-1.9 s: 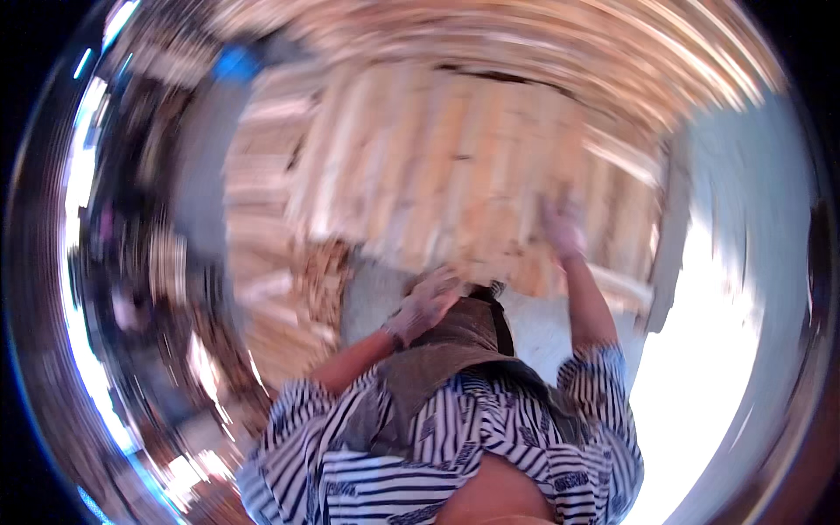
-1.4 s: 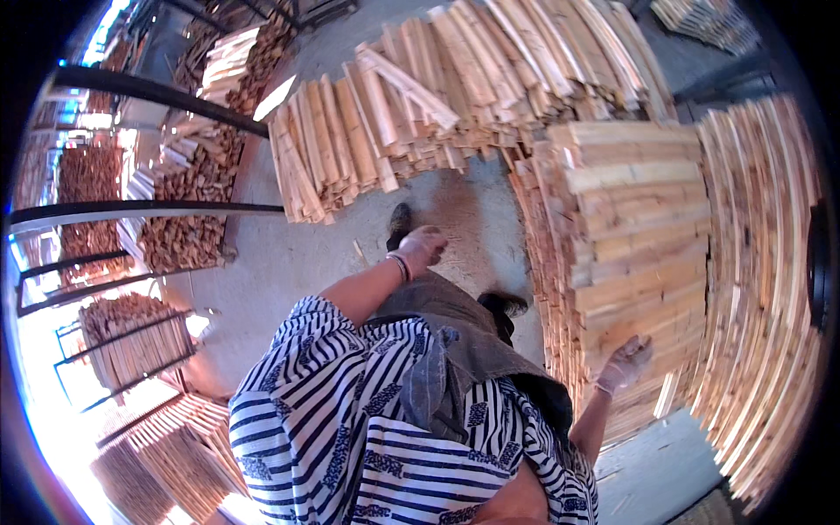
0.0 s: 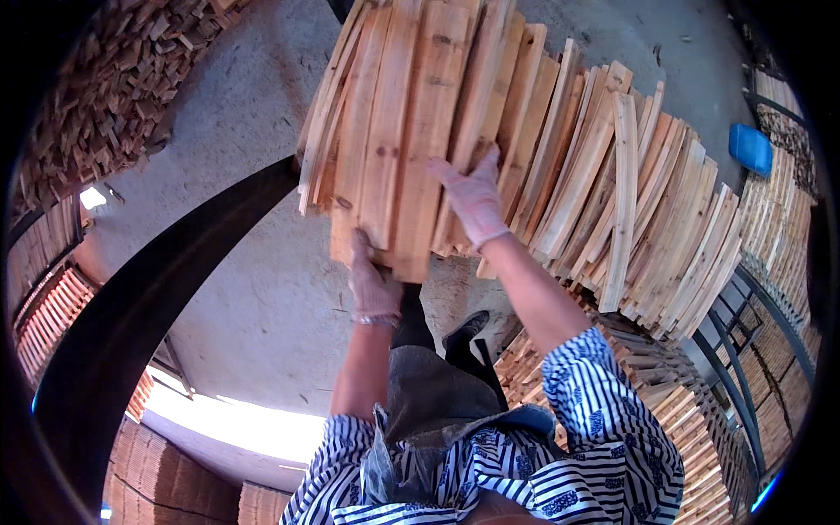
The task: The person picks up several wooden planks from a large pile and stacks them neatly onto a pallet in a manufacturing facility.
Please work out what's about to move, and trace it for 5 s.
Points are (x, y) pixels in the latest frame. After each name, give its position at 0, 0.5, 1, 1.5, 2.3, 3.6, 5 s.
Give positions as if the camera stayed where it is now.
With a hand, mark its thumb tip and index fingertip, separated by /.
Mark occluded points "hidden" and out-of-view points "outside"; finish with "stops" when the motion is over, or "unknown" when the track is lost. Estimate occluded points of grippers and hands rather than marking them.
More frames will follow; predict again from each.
bundle of wide wooden planks: (400, 131) (459, 122) (454, 113) (497, 121) (572, 332) (677, 425) (681, 392)
brown wooden plank: (352, 144) (371, 135) (351, 97) (362, 116) (362, 116) hidden hidden
left hand: (357, 231)/(376, 222) (464, 282)/(450, 256) (399, 129)/(393, 126) (443, 156)/(439, 147) (473, 352)/(468, 319) (640, 374)/(649, 360) (674, 333)/(672, 319)
right hand: (436, 165)/(498, 150) (492, 164)/(532, 134) (453, 163)/(503, 145) (488, 182)/(501, 156) (512, 392)/(512, 341) (635, 382)/(634, 385) (586, 391)/(579, 393)

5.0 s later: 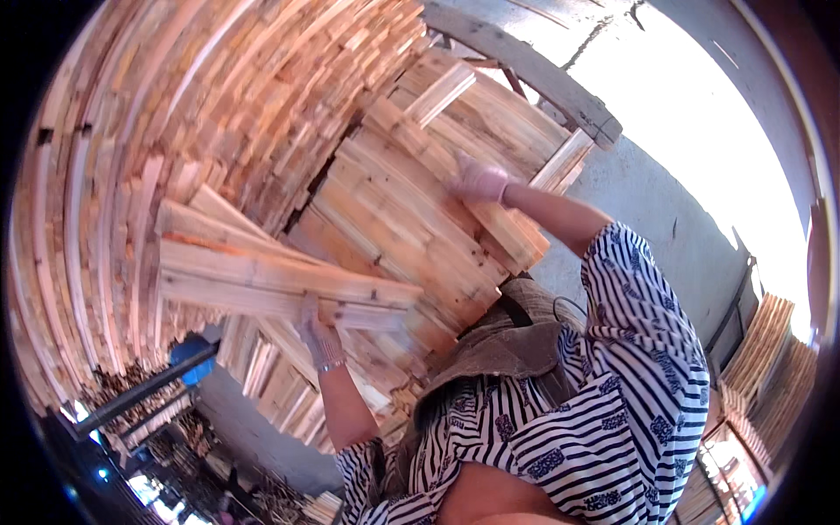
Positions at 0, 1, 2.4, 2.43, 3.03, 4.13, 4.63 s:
bundle of wide wooden planks: (282, 269) (269, 265) (430, 209) (430, 206) (426, 227) (404, 213) (429, 175)
left hand: (311, 299)/(308, 290) (314, 295)/(307, 282) (397, 241)/(372, 252) (398, 239)/(371, 249) (388, 271)/(367, 279) (373, 266)/(351, 269) (369, 272)/(347, 276)
right hand: (443, 190)/(449, 154) (313, 297)/(297, 250) (428, 98)/(414, 93) (427, 98)/(415, 95) (438, 74)/(414, 64) (469, 144)/(462, 116) (457, 144)/(444, 110)

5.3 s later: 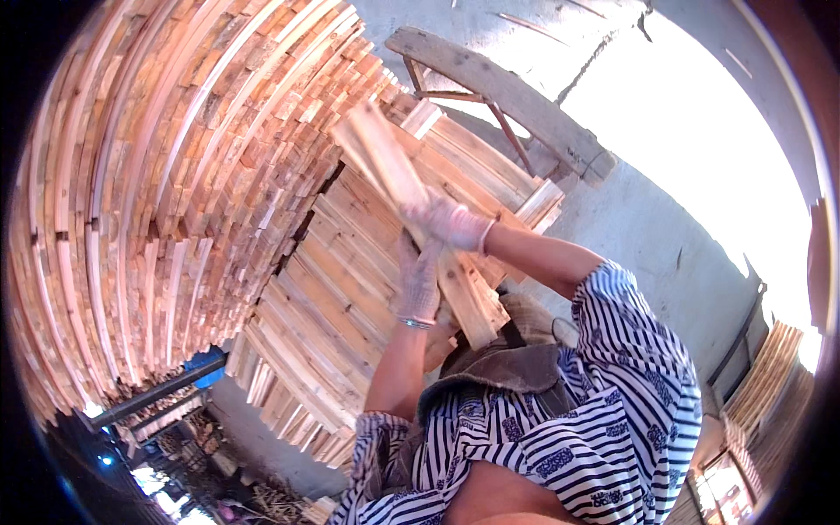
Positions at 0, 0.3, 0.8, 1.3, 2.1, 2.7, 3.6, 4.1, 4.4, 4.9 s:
bundle of narrow wooden planks: hidden hidden hidden hidden (391, 464) (391, 464) (379, 461) (401, 465) (410, 468) (362, 476)
long pale wooden plank: hidden hidden hidden hidden (377, 472) (377, 461) (368, 456) hidden hidden hidden
brown wooden plank: hidden hidden hidden hidden (468, 481) (473, 479) (383, 470) (398, 482) (404, 483) (367, 489)
light wooden planks: (420, 217) (496, 139) (490, 153) (500, 140) hidden hidden hidden hidden hidden hidden
left hand: (437, 239)/(420, 222) (415, 288)/(373, 273) (436, 300)/(388, 280) (431, 286)/(384, 271) (474, 451)/(484, 453) (479, 455)/(488, 454) (393, 456)/(400, 453) (427, 464)/(425, 458) (431, 470)/(432, 458) (381, 495)/(380, 480)
right hand: (405, 208)/(423, 189) (468, 134)/(476, 126) (469, 154)/(473, 111) (481, 125)/(474, 104) (463, 446)/(459, 437) (384, 448)/(357, 437) (390, 448)/(384, 436) (401, 451)/(412, 439) (413, 457)/(423, 445) (378, 488)/(370, 465)

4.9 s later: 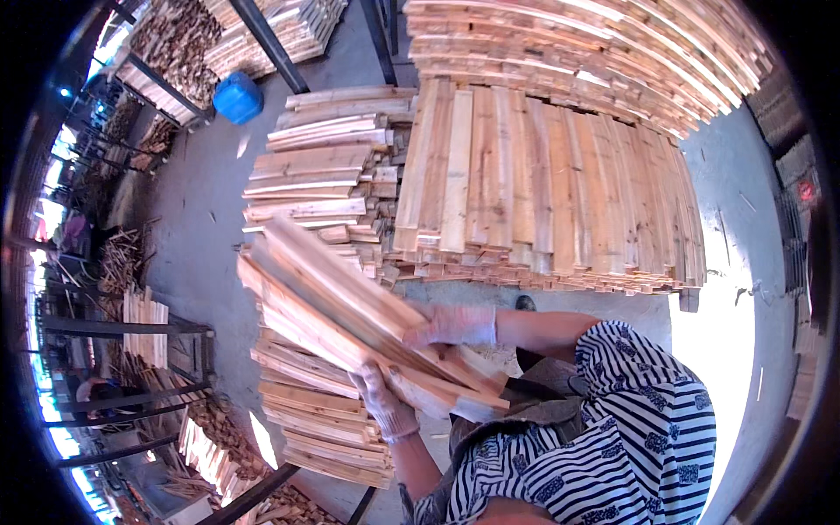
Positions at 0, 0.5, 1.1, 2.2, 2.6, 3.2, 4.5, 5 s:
bundle of narrow wooden planks: (361, 322) (539, 39) (637, 154) hidden hidden hidden hidden hidden
brown wooden plank: (348, 341) outside (651, 159) hidden hidden hidden hidden hidden
narrow pale wooden slat: hidden hidden hidden (693, 226) (690, 217) (652, 229) (635, 164) (639, 156)
narrow wooden slat: hidden hidden hidden (561, 190) (564, 193) (557, 188) (518, 125) (505, 119)
left hand: (363, 368)/(360, 352) (614, 198)/(554, 145) (640, 191)/(611, 133) (563, 217)/(551, 171) (570, 211)/(548, 169) (560, 215)/(555, 183) (517, 130)/(522, 116) (550, 211)/(546, 200)
right hand: (406, 348)/(397, 317) (630, 190)/(619, 114) (633, 221)/(646, 170) (696, 215)/(694, 218) (686, 218)/(696, 208) (663, 255)/(667, 231) (651, 171)/(640, 155) (628, 162)/(627, 137)

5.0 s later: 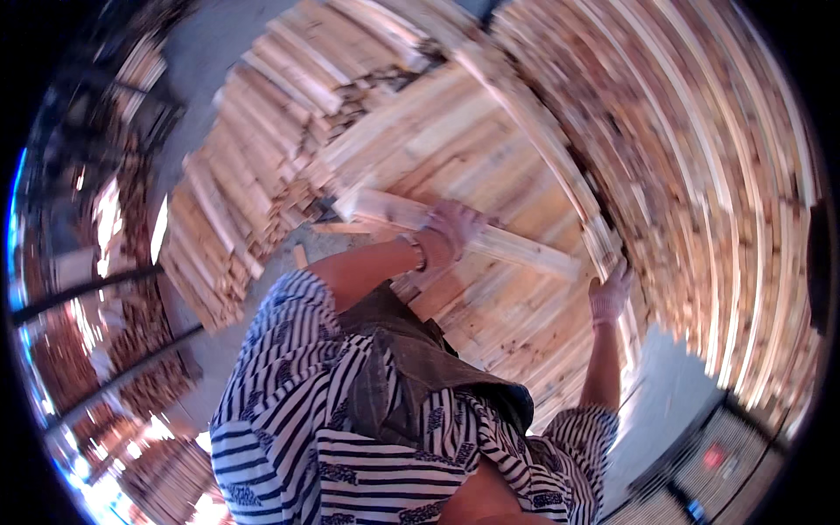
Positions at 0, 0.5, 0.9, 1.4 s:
pale wooden plank: (462, 234) (515, 180) (462, 166) (487, 187)
left hand: (470, 233)/(479, 221) (500, 251)/(478, 203) (297, 185)/(300, 177) (275, 130)/(262, 147)
right hand: (600, 274)/(625, 256) (461, 270)/(499, 212) (455, 244)/(493, 198) (468, 239)/(497, 206)

